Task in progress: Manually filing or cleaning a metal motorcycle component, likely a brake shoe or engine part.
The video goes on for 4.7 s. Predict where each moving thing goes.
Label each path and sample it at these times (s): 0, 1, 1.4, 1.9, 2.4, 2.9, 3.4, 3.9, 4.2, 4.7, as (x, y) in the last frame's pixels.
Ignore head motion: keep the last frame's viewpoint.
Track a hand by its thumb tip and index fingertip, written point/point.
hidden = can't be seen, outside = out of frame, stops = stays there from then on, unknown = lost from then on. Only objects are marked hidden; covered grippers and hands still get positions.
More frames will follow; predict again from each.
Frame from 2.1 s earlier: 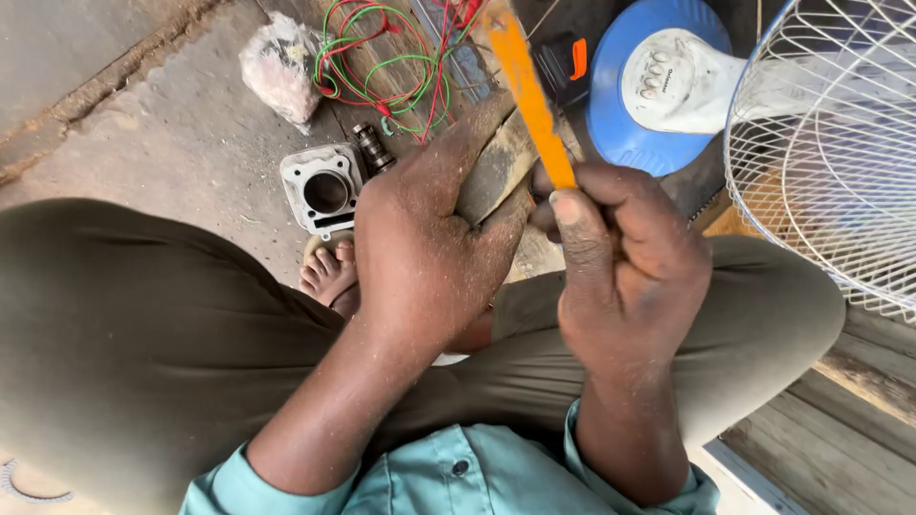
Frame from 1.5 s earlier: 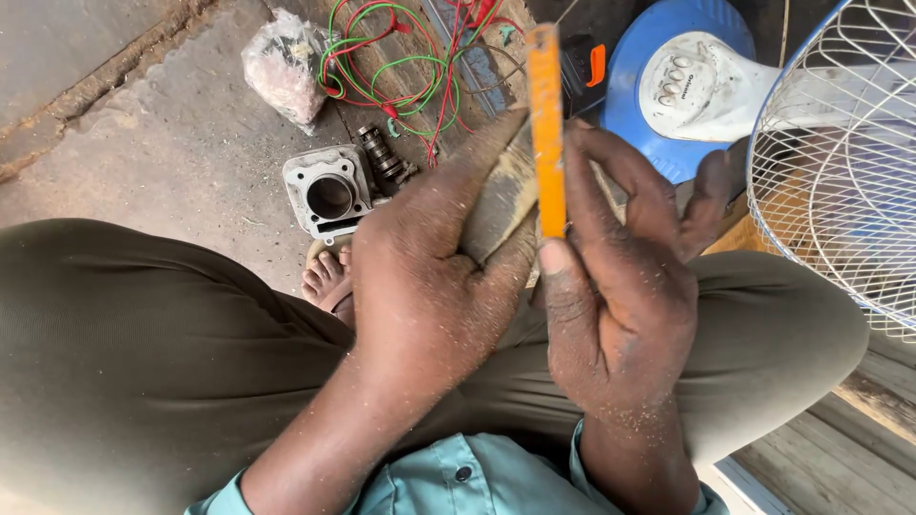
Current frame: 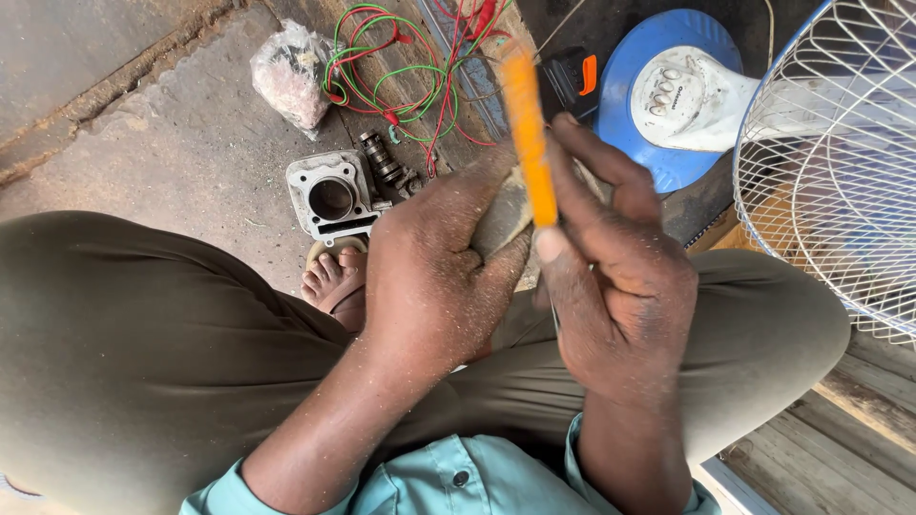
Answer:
orange hacksaw blade: (534, 164) (553, 156) (554, 175) (531, 179) (532, 172) (541, 175) (558, 176) (556, 165) (547, 171) (540, 171)
right hand: (551, 224)/(559, 156) (550, 224)/(559, 161) (558, 239)/(571, 167) (556, 243)/(560, 174) (552, 242)/(557, 172) (555, 241)/(554, 176) (561, 240)/(575, 166) (563, 234)/(570, 166) (561, 227)/(575, 161) (545, 237)/(547, 168)

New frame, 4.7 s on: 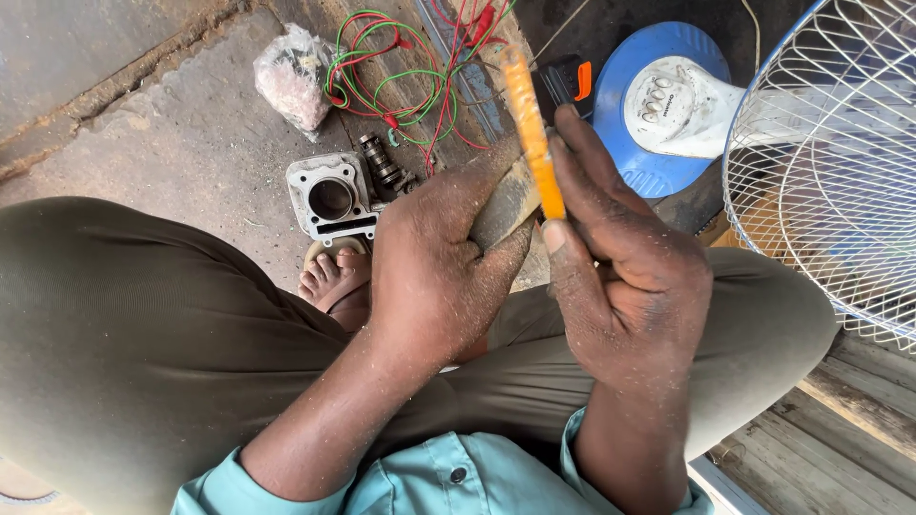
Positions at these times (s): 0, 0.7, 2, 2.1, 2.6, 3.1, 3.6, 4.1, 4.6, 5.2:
orange hacksaw blade: (541, 166) (536, 177) (508, 180) (510, 168) (493, 174) (486, 187) (499, 171) (480, 161) (480, 158) (494, 147)
curved metal brake shoe: (510, 200) (508, 196) (487, 179) (495, 188) (468, 167) (455, 167) (478, 180) (465, 175) (455, 151) (468, 155)
left hand: (525, 222)/(521, 140) (531, 224)/(521, 136) (511, 209)/(478, 115) (519, 223)/(487, 126) (499, 199)/(455, 122) (487, 186)/(445, 114) (506, 209)/(476, 112) (484, 208)/(451, 115) (480, 174)/(446, 84) (489, 175)/(462, 105)
right hand: (544, 229)/(548, 162) (555, 238)/(554, 171) (527, 247)/(522, 175) (528, 242)/(526, 167) (511, 238)/(509, 169) (511, 246)/(505, 184) (515, 236)/(510, 171) (490, 232)/(493, 161) (508, 229)/(514, 147) (508, 231)/(525, 147)

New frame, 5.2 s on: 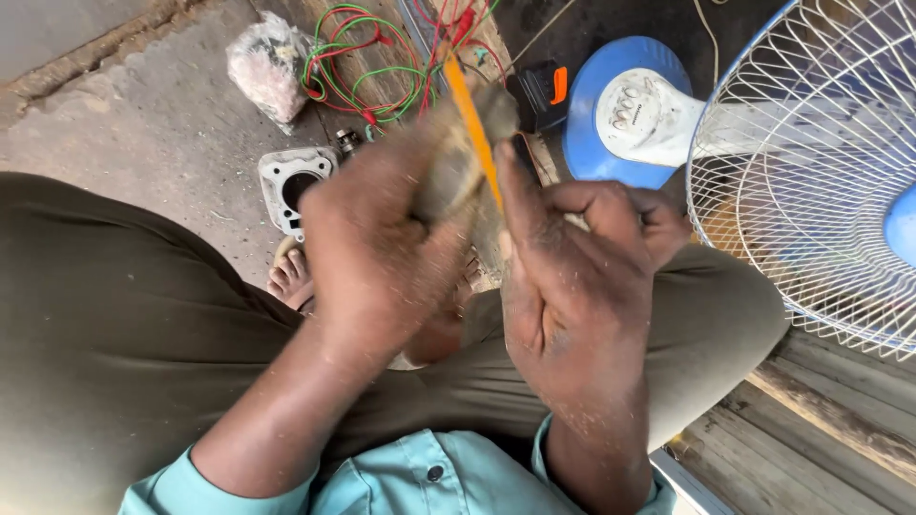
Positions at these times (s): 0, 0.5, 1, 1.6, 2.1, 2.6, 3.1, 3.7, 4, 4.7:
orange hacksaw blade: (482, 152) (661, 174) (566, 166) (505, 149) (514, 143) (482, 138) (483, 142) (487, 120) (481, 111) (469, 133)
curved metal brake shoe: (457, 160) (503, 208) (508, 221) (485, 195) (486, 186) (461, 171) (463, 188) (478, 196) (476, 191) (460, 175)
left hand: (477, 180)/(452, 112) (508, 246)/(504, 163) (515, 254)/(509, 162) (498, 221)/(482, 140) (480, 218)/(478, 133) (428, 218)/(448, 120) (441, 232)/(439, 169) (445, 243)/(432, 215) (452, 234)/(474, 161) (466, 207)/(449, 165)
right hand: (494, 233)/(512, 153) (628, 242)/(670, 174) (543, 252)/(598, 176) (531, 238)/(554, 176) (520, 236)/(554, 188) (511, 238)/(527, 202) (517, 231)/(525, 200) (532, 228)/(537, 196) (526, 232)/(534, 194) (517, 235)/(524, 201)

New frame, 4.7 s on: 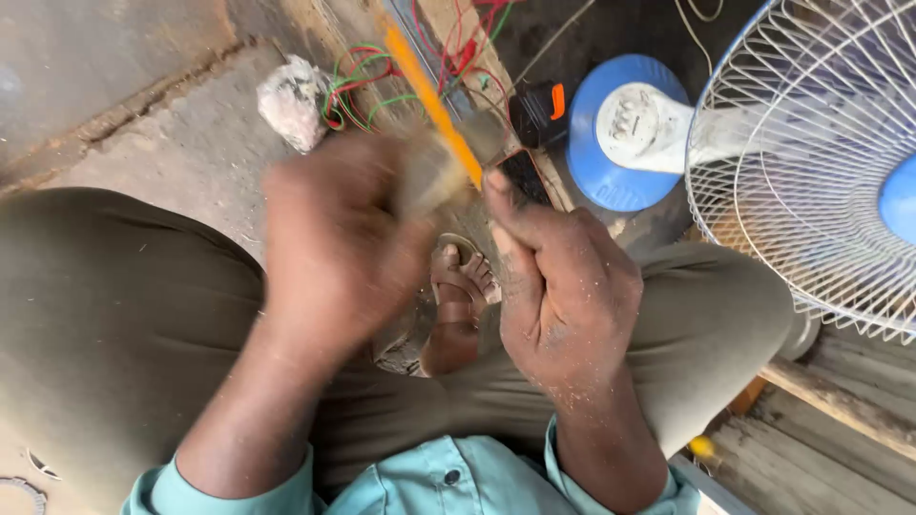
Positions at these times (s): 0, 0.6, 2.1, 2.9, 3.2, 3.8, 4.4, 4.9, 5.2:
orange hacksaw blade: (447, 129) (448, 140) (473, 141) (525, 184) (527, 172) (514, 177) (523, 170) (527, 194) (594, 168)
curved metal brake shoe: (441, 166) (416, 144) (444, 163) (453, 180) (472, 201) (454, 161) (467, 212) (365, 81) (416, 147)
left hand: (448, 195)/(430, 157) (436, 171)/(399, 125) (475, 184)/(445, 150) (482, 194)/(451, 166) (507, 215)/(475, 176) (495, 201)/(472, 166) (498, 231)/(472, 190) (409, 118)/(374, 102) (455, 191)/(418, 117)
right hand: (499, 219)/(499, 185) (510, 212)/(513, 184) (515, 230)/(514, 183) (554, 251)/(554, 210) (547, 252)/(555, 208) (538, 253)/(551, 212) (539, 245)/(554, 206) (554, 271)/(572, 235) (613, 264)/(636, 203)

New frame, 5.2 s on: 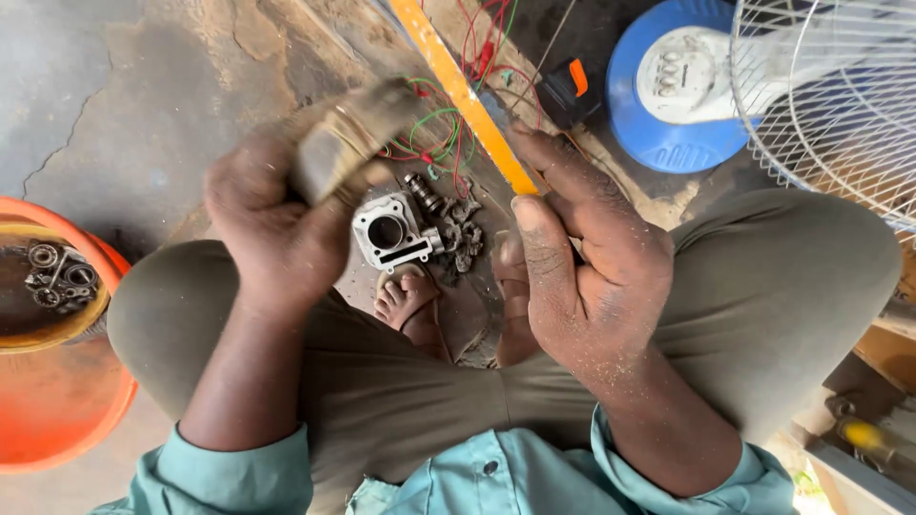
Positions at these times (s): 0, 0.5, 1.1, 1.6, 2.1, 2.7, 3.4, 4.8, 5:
orange hacksaw blade: (472, 112) (403, 125) (416, 121) (432, 132) (472, 109) (401, 141) (431, 138) hidden hidden
curved metal brake shoe: (348, 140) (408, 199) (418, 189) (411, 179) (386, 145) (411, 172) (407, 175) (410, 162) (382, 150)
left hand: (393, 168)/(345, 117) (417, 208)/(402, 157) (414, 218)/(411, 143) (413, 200)/(408, 127) (416, 162)/(392, 120) (441, 188)/(412, 124) (416, 201)/(401, 138) (427, 177)/(409, 131) (400, 169)/(382, 139)
right hand: (527, 195)/(528, 133) (483, 206)/(473, 152) (472, 199)/(464, 169) (476, 195)/(463, 176) (511, 182)/(489, 144) (458, 212)/(457, 190) (463, 213)/(453, 177) (477, 205)/(461, 134) (478, 228)/(459, 155)

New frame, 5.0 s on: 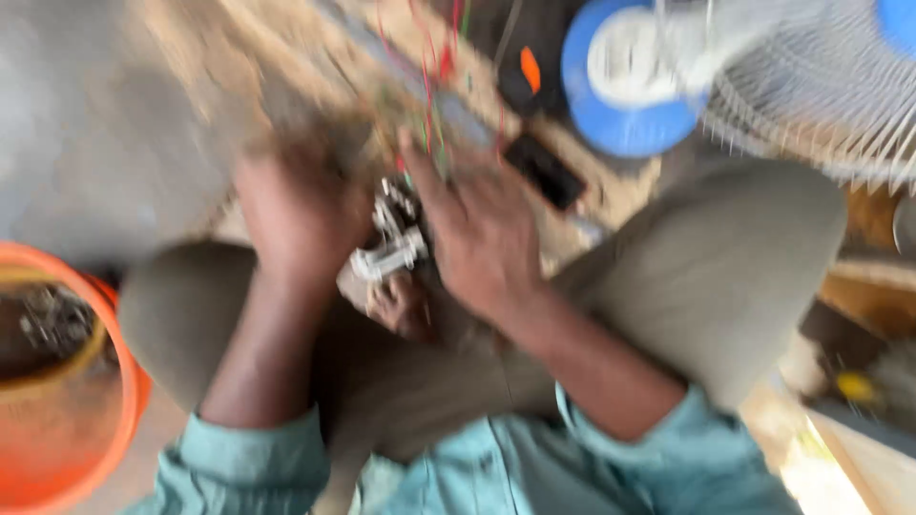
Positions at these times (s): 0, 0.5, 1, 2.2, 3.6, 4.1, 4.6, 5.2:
orange hacksaw blade: hidden (366, 109) (389, 104) (393, 141) (600, 174) (410, 126) (392, 147) (402, 153)
curved metal brake shoe: (352, 146) (363, 151) (364, 155) (362, 147) (581, 207) (395, 157) (366, 165) (368, 166)
left hand: (370, 161)/(351, 136) (373, 168)/(363, 138) (399, 167)/(364, 125) (395, 159)/(356, 133) (574, 234)/(566, 211) (393, 191)/(382, 170) (378, 200)/(359, 175) (373, 187)/(363, 156)
right hand: (446, 207)/(414, 136) (442, 217)/(415, 146) (445, 195)/(429, 127) (435, 202)/(429, 152) (628, 226)/(629, 222) (460, 193)/(440, 148) (440, 216)/(422, 148) (445, 217)/(426, 162)

